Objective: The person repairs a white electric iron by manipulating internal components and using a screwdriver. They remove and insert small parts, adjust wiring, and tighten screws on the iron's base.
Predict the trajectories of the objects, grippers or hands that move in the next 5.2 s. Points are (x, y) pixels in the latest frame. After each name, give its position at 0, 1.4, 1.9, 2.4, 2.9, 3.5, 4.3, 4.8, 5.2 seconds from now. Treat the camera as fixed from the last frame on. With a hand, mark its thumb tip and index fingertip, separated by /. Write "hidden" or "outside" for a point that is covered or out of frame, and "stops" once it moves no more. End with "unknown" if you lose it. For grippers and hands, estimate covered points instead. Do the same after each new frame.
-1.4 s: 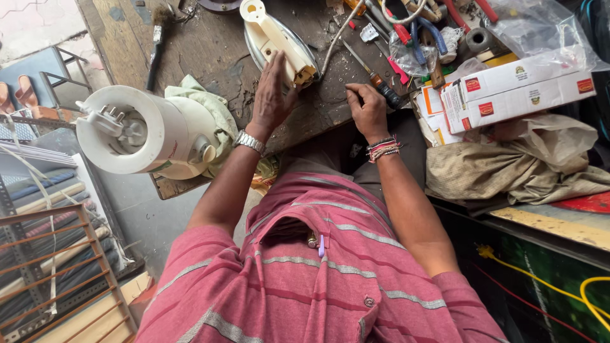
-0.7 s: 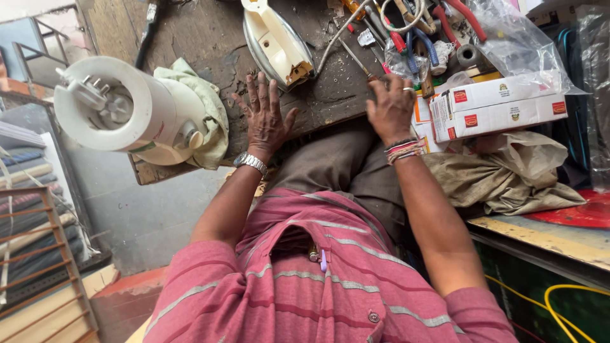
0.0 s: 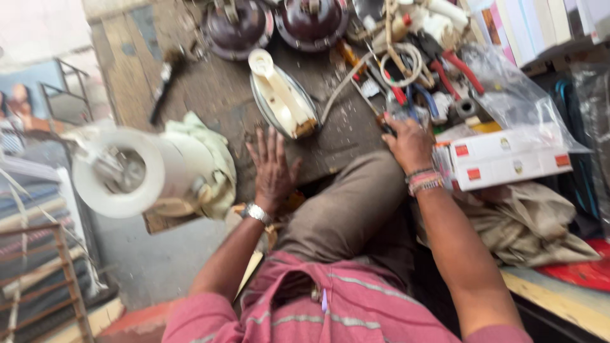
left hand: (299, 160)/(280, 134) (302, 155)/(283, 123) (316, 122)/(281, 90) (312, 122)/(301, 96) (295, 107)/(284, 77) (273, 106)/(271, 106) (294, 149)/(294, 145) (295, 150)/(295, 148) (299, 153)/(293, 143)
right hand: (384, 137)/(388, 118) outside (522, 72)/(547, 24) (314, 114)/(313, 107) (311, 120)/(315, 109) (323, 116)/(320, 109) (304, 142)/(303, 133) (301, 132)/(302, 129) (299, 132)/(299, 128)

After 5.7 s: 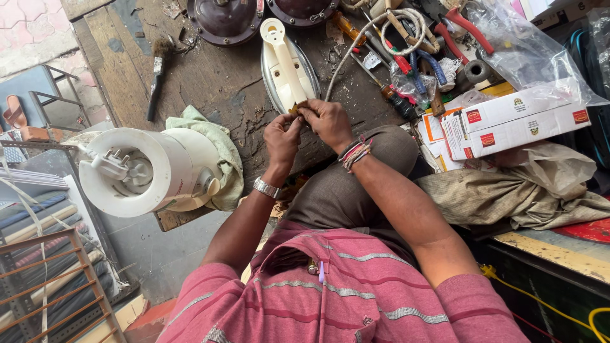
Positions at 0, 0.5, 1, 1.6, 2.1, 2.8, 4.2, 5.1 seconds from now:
white electric iron: (289, 69) (294, 65) (297, 65) (297, 57) (293, 58) stops
left hand: (298, 118)/(299, 117) (284, 103)/(277, 99) (298, 54)/(289, 46) (295, 38)/(289, 33) (288, 37)/(281, 32) (292, 37)/(283, 34) (311, 105)/(309, 101) (314, 112)/(313, 105)
right hand: (301, 109)/(300, 105) (347, 81)/(347, 80) (353, 90)/(354, 84) (337, 95)/(336, 89) (312, 114)/(319, 101) (319, 101)/(327, 99) (322, 102)/(319, 95) (318, 107)/(316, 103)

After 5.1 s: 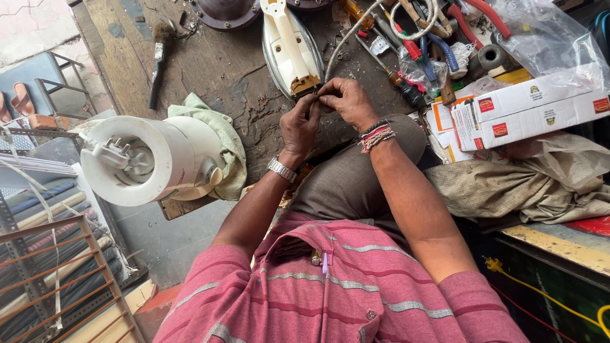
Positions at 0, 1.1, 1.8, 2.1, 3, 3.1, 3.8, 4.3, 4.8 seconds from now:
left hand: (317, 103)/(316, 96) (305, 98)/(304, 92) (300, 95)/(294, 90) (300, 97)/(298, 88) (305, 98)/(305, 88) stops
right hand: (320, 98)/(319, 94) (312, 94)/(311, 90) (310, 97)/(309, 92) (310, 97)/(309, 92) (312, 89)/(321, 84) stops

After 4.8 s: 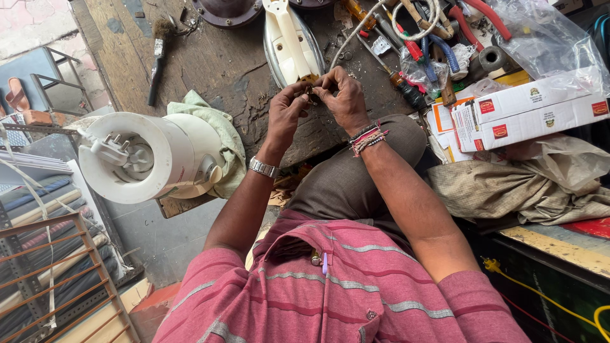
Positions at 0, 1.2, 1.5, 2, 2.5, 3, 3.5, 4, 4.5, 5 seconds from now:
left hand: (306, 95)/(310, 85) (306, 97)/(310, 88) (307, 97)/(309, 88) (307, 98)/(307, 90) (303, 95)/(305, 90) (304, 95)/(306, 89) (305, 96)/(303, 89) (294, 90)/(288, 80) (297, 90)/(293, 55) (299, 85)/(293, 54)
right hand: (314, 88)/(325, 86) (312, 89)/(314, 85) (312, 90)/(314, 85) (311, 90)/(312, 85) (309, 90)/(313, 87) (309, 90)/(313, 86) (308, 93)/(312, 87) (302, 84)/(306, 80) (302, 82)/(304, 75) (303, 81)/(305, 73)

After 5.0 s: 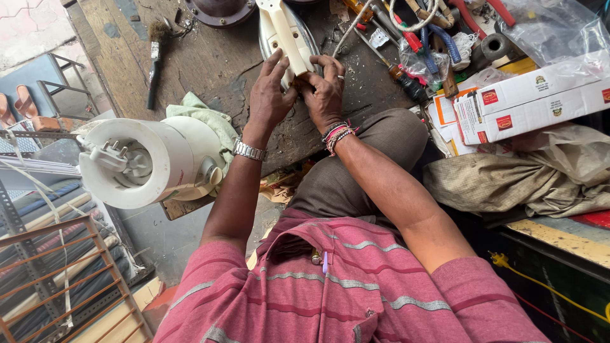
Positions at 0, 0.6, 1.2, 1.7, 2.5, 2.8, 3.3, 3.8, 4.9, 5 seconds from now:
right hand: (297, 83)/(299, 75) (298, 83)/(301, 76) (299, 84)/(300, 77) (299, 83)/(299, 74) (298, 83)/(297, 77) (299, 84)/(297, 78) (298, 86)/(296, 80) (301, 84)/(299, 78) (384, 25)/(386, 25) (385, 32)/(389, 30)

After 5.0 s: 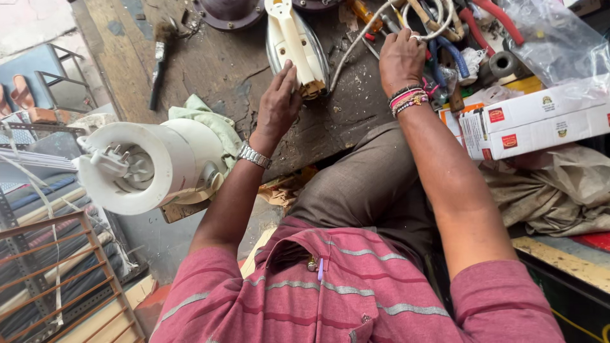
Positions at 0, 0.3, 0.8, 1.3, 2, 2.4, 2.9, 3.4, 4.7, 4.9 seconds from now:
white electric iron: (296, 50) (296, 51) (297, 54) (295, 56) (296, 52) (294, 56) (296, 65) stops
long screwdriver with amber handle: (378, 29) (380, 28) (434, 17) (382, 78) (322, 147) (322, 150) (327, 166) (328, 154) stops
right hand: (393, 46)/(398, 45) (404, 42)/(406, 40) outside (377, 82)/(384, 82) (320, 182)/(332, 150) (329, 176)/(332, 157) (337, 193)/(341, 174) (332, 175)/(340, 157) (334, 173)/(340, 155) (337, 171)/(336, 157)

